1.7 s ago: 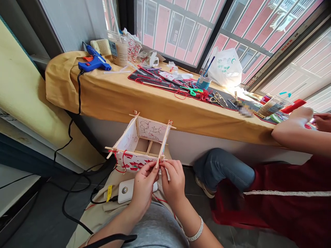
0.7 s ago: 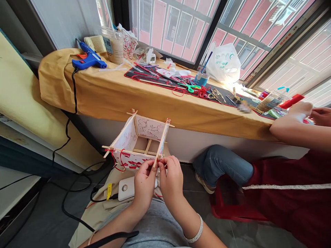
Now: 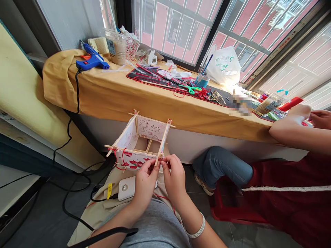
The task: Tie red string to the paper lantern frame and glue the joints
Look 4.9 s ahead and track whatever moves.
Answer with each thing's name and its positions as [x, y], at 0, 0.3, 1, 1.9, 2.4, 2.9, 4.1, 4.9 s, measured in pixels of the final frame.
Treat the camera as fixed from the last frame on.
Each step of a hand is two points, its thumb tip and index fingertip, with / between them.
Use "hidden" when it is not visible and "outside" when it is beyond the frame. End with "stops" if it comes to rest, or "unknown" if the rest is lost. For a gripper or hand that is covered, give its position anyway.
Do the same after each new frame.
right hand: [163, 161]/[162, 164] [167, 158]/[165, 162] [167, 159]/[165, 163] [164, 164]/[162, 165] [166, 162]/[163, 163] [168, 162]/[166, 165] [165, 158]/[163, 160] [170, 157]/[167, 158]

